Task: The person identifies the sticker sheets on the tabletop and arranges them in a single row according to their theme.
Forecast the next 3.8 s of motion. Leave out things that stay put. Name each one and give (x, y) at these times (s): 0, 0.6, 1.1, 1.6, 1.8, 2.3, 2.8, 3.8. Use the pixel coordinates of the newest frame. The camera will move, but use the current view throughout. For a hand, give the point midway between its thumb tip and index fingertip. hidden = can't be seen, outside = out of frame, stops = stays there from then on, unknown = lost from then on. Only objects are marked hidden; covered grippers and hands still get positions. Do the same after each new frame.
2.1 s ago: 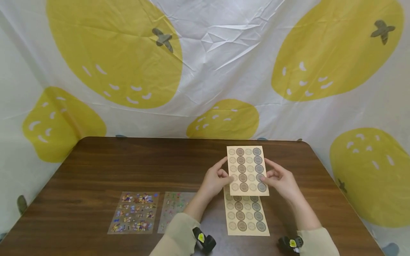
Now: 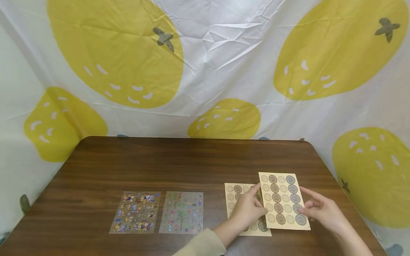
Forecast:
beige sheet of round stickers: (283, 200) (289, 206) (289, 208) stops
left hand: (262, 192) (266, 197) (268, 199) (269, 202) (269, 203) (269, 203) (267, 201) (272, 198)
right hand: (296, 194) (301, 199) (300, 201) (299, 202) (298, 203) (297, 204) (297, 204) (298, 201)

